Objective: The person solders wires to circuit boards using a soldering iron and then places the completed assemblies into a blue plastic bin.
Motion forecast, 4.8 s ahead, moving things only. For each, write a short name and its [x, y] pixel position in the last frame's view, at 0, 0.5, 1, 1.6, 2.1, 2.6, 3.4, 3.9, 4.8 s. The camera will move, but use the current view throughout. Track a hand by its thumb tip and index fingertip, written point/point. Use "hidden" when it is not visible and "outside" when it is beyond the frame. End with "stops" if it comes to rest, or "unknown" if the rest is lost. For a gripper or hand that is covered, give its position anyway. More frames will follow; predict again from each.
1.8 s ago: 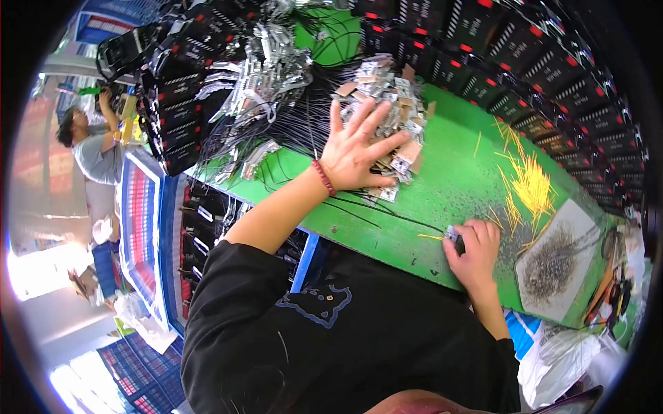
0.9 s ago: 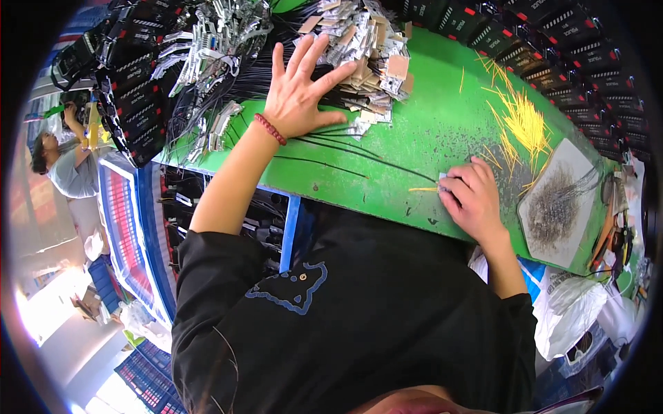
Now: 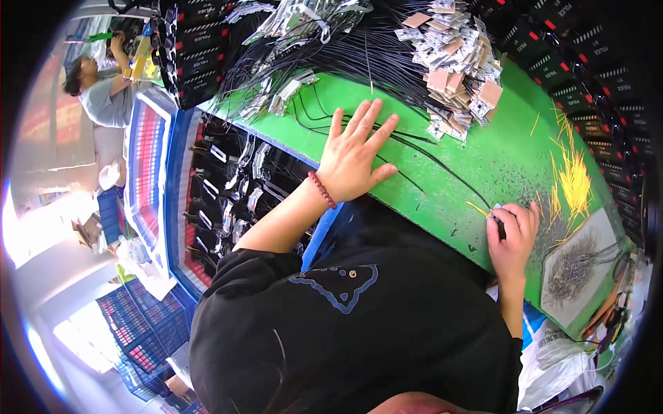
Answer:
curved circuit strips with black wires: [291, 90] [291, 90] [284, 86] [456, 175] hidden [621, 157] [370, 93] [404, 110] [407, 113]
left hand: [392, 167]/[395, 115] [343, 138]/[341, 97] [281, 91]/[278, 85] [259, 147]/[293, 111] [631, 246]/[634, 234] [603, 181]/[603, 148] [339, 99]/[346, 79] [493, 218]/[500, 213] [499, 214]/[500, 212]
right hand: [494, 219]/[498, 213] [496, 218]/[500, 213] [502, 219]/[508, 214] [513, 256]/[542, 220] [565, 307]/[587, 301] [558, 216]/[565, 231] [480, 228]/[485, 235] [505, 230]/[507, 229] [510, 221]/[508, 221]

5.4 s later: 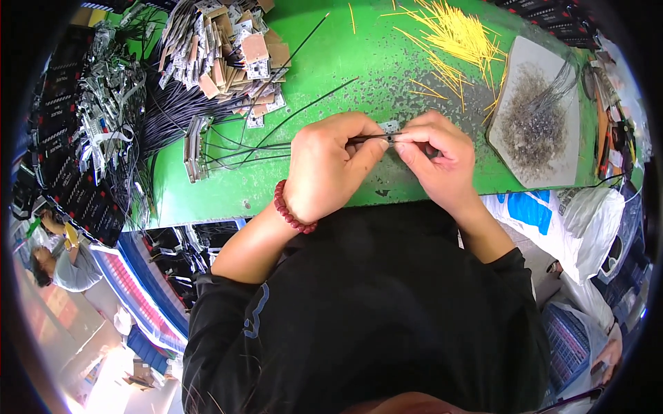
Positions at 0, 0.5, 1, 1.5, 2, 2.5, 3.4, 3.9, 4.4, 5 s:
curved circuit strips with black wires: [197, 147] [198, 147] [203, 146] [202, 149] [197, 147] [198, 147] [212, 149] [218, 149] [234, 138] [230, 138]
yellow and black soldering iron: [624, 138] [624, 138] [624, 138] [624, 138] [624, 138] [624, 138] [624, 138] [624, 138] [625, 126] [560, 181]
left hand: [381, 144]/[374, 140] [380, 147]/[375, 139] [383, 150]/[380, 145] [383, 169]/[379, 167] [372, 162]/[369, 162] [375, 156]/[370, 154] [365, 164]/[372, 159] [360, 148]/[358, 151] [364, 140]/[362, 141] [367, 141]/[367, 138]
right hand: [399, 143]/[399, 137] [399, 146]/[400, 138] [402, 149]/[399, 138] [407, 157]/[410, 156] [423, 137]/[424, 133] [408, 148]/[407, 138] [382, 164]/[384, 161] [602, 129]/[600, 128] [628, 114]/[622, 115] [557, 162]/[561, 157]

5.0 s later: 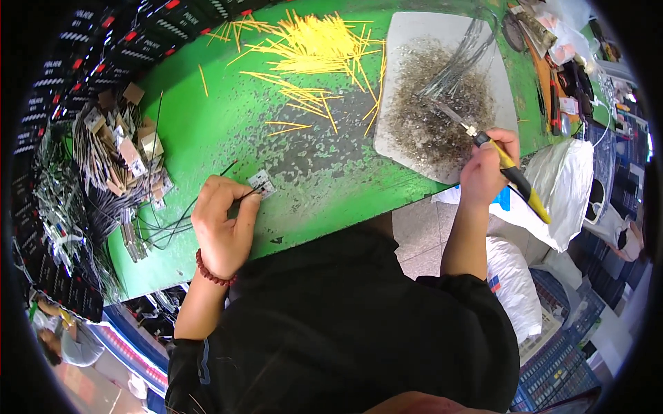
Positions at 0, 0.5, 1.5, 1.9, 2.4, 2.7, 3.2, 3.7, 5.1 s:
yellow and black soldering iron: [497, 157] [493, 146] [340, 205] [326, 204] [323, 203] [325, 203] [329, 201] [319, 192] [276, 194]
left hand: [249, 196]/[245, 195] [250, 197]/[247, 197] [265, 186]/[258, 187] [264, 184]/[257, 187] [262, 183]/[256, 186] [261, 181]/[256, 183] [261, 183]/[256, 183] [262, 182]/[257, 184] [260, 178]/[255, 179]
right hand: [485, 140]/[488, 131] [479, 125]/[481, 122] [350, 183]/[360, 168] [340, 189]/[353, 170] [341, 184]/[353, 165] [340, 186]/[353, 165] [342, 180]/[351, 166] [342, 168]/[348, 137] [289, 168]/[274, 150]

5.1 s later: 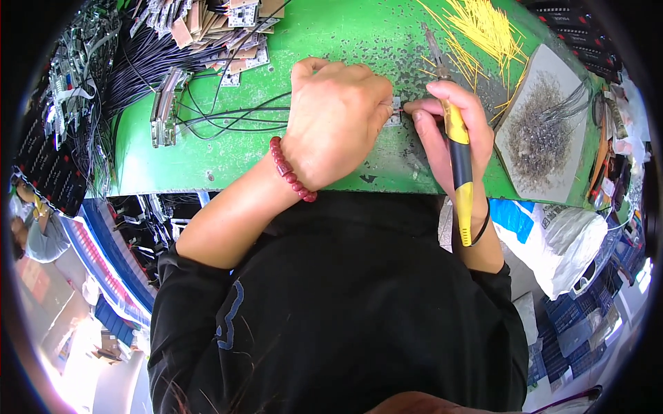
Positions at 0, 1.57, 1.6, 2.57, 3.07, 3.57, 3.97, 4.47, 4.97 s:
yellow and black soldering iron: [456, 132] [494, 161] [494, 161] [493, 162] [490, 160] [497, 161] [496, 149] [493, 153] [493, 154]
left hand: [384, 105]/[378, 104] [373, 101]/[369, 105] [372, 101]/[368, 106] [373, 100]/[366, 105] [375, 99]/[366, 101] [376, 100]/[367, 102] [371, 99]/[362, 103] outside [359, 74]/[350, 65]
right hand: [415, 112]/[426, 87] [478, 148]/[477, 138] [476, 147]/[476, 138] [475, 148]/[476, 139] [470, 147]/[472, 136] [487, 153]/[487, 139] [487, 149]/[497, 107] [471, 134]/[481, 105] [476, 131]/[481, 107]

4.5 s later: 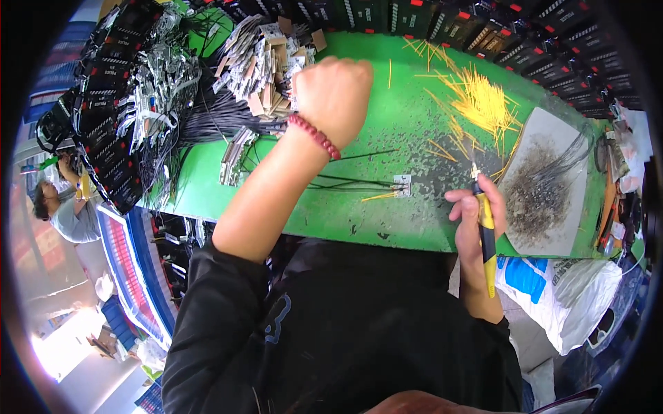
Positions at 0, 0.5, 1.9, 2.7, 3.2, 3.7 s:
yellow and black soldering iron: [485, 212] [485, 213] [445, 193] [423, 189] [485, 227] [474, 229]
left hand: [356, 84]/[352, 74] [384, 151]/[378, 144] [386, 183]/[380, 179] [398, 191]/[396, 185] [394, 182]/[396, 178] [394, 182]/[393, 179]
right hand: [466, 198]/[476, 174] [470, 195]/[476, 175] [411, 180]/[423, 156] [405, 187]/[402, 159] [484, 227]/[477, 186] [455, 220]/[466, 211]

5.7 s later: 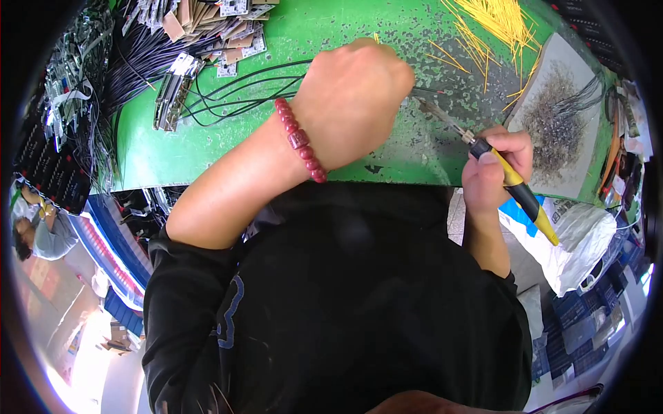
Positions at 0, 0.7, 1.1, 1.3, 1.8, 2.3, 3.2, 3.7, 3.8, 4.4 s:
yellow and black soldering iron: [499, 166] [484, 126] [461, 123] [468, 132] [459, 125] [496, 142] [495, 159] [490, 157] [491, 159] [501, 163]
right hand: [476, 150]/[486, 140] [436, 97]/[457, 68] [421, 100]/[435, 75] [425, 106]/[446, 83] [416, 98]/[431, 67] [481, 127]/[477, 83] [471, 143]/[482, 133] [465, 143]/[475, 132] [467, 145]/[479, 133] [482, 148]/[489, 136]

